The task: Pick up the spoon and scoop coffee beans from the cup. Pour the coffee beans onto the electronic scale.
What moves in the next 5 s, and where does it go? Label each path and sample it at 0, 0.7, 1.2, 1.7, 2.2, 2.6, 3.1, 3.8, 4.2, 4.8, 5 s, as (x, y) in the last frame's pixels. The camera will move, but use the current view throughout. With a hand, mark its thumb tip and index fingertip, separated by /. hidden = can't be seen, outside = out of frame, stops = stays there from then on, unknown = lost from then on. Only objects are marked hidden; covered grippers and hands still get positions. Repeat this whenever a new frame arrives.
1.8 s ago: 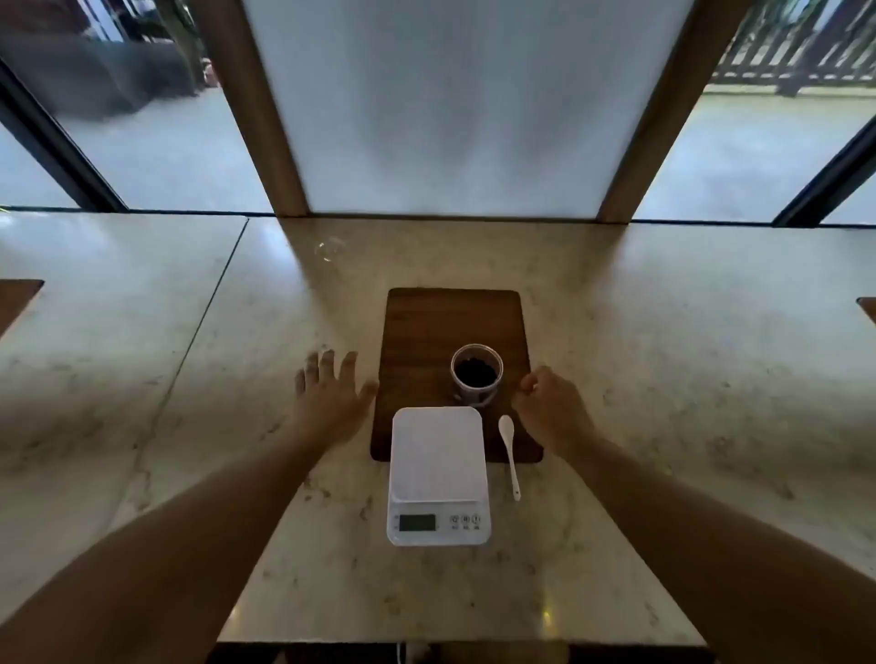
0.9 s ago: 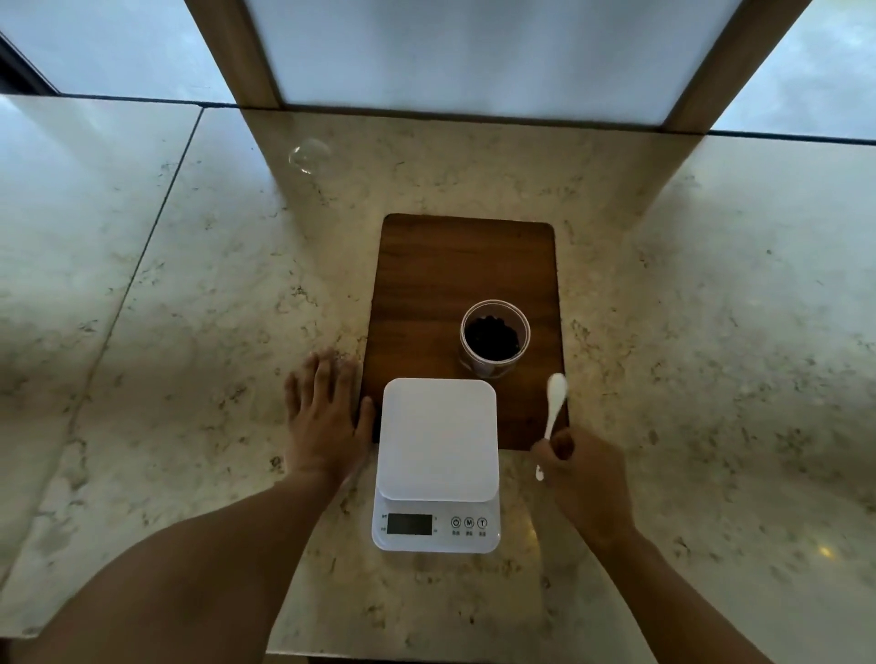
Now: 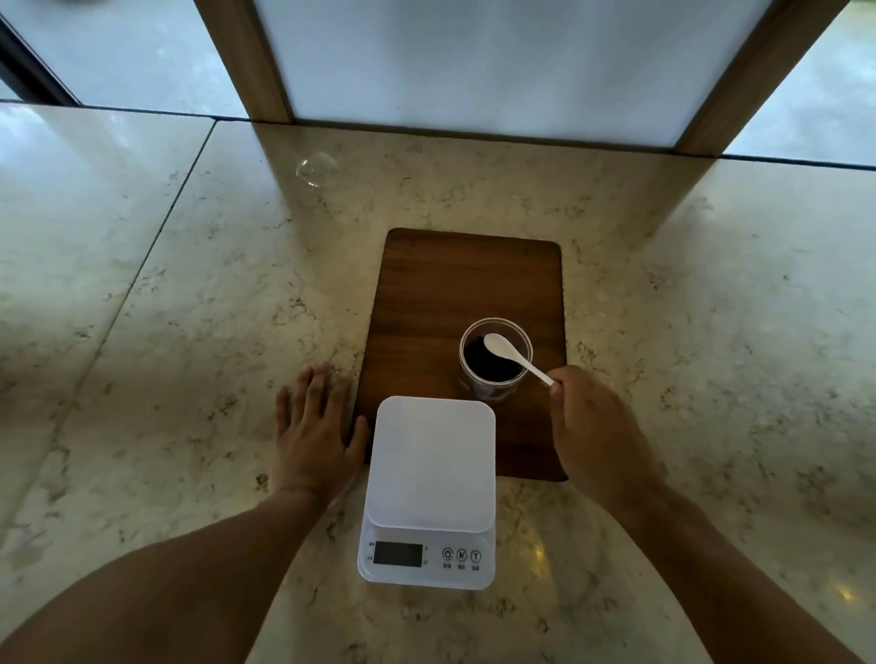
white plastic spoon: (526, 364) (508, 362) (514, 357) (510, 364) (515, 362) (516, 359) (519, 359) (519, 366) (486, 435) (476, 457) (475, 453)
spoonful of coffee beans: hidden hidden hidden hidden (487, 356) (484, 349) (486, 350) (485, 352) (448, 424) (438, 458) (433, 466)
right hand: (554, 381)/(548, 382) (534, 366)/(535, 376) (541, 357)/(544, 370) (541, 353)/(541, 376) (548, 354)/(539, 379) (551, 350)/(542, 377) (557, 354)/(548, 380) (562, 365)/(552, 392) (524, 428)/(518, 455) (516, 459)/(507, 469) (518, 456)/(510, 465)

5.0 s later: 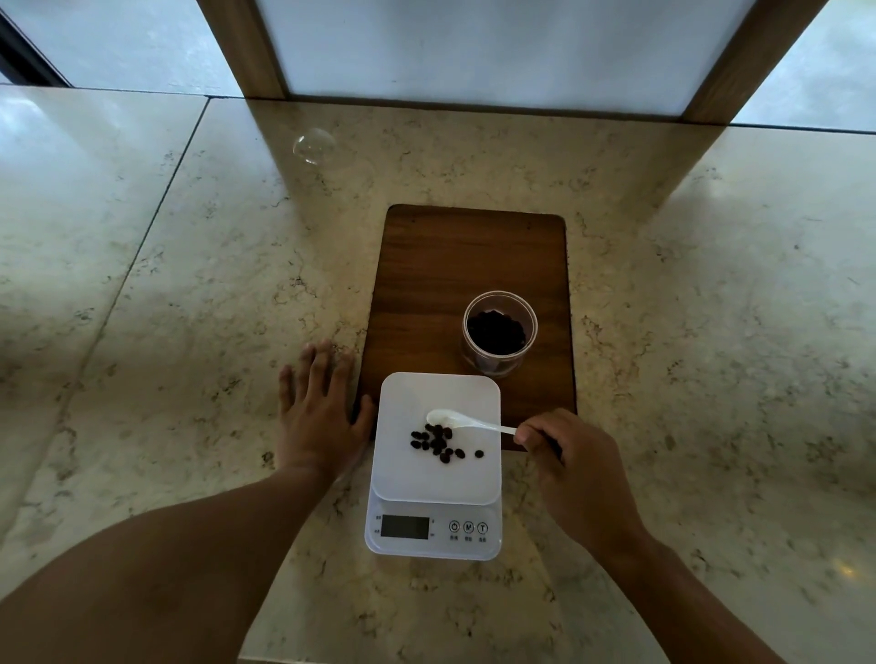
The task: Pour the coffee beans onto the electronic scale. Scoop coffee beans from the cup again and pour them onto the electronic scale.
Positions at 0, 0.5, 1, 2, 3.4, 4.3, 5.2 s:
white plastic spoon: (480, 424) (526, 323) (516, 328) (518, 333) (534, 335) (492, 417) (547, 428)
spoonful of coffee beans: hidden hidden hidden hidden (500, 325) (455, 413) (453, 432)
right hand: (524, 428)/(516, 437) (569, 338)/(565, 345) (545, 327)/(548, 338) (553, 322)/(548, 350) (578, 332)/(568, 359) (535, 420)/(526, 434) (584, 468)/(576, 460)

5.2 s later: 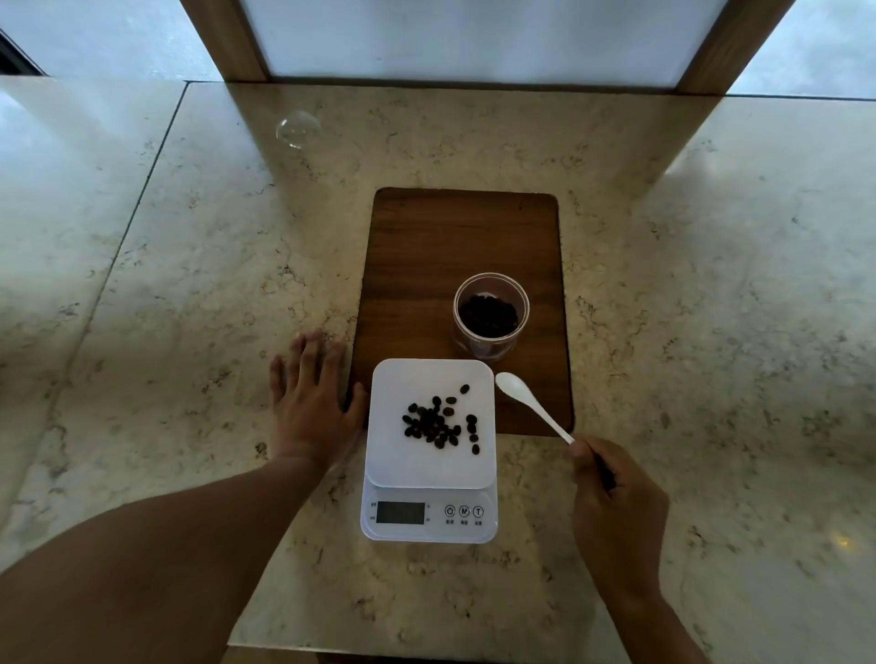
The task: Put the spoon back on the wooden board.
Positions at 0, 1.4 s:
white plastic spoon: (541, 411) (523, 419)
right hand: (578, 449)/(570, 441) (517, 441)/(543, 465)

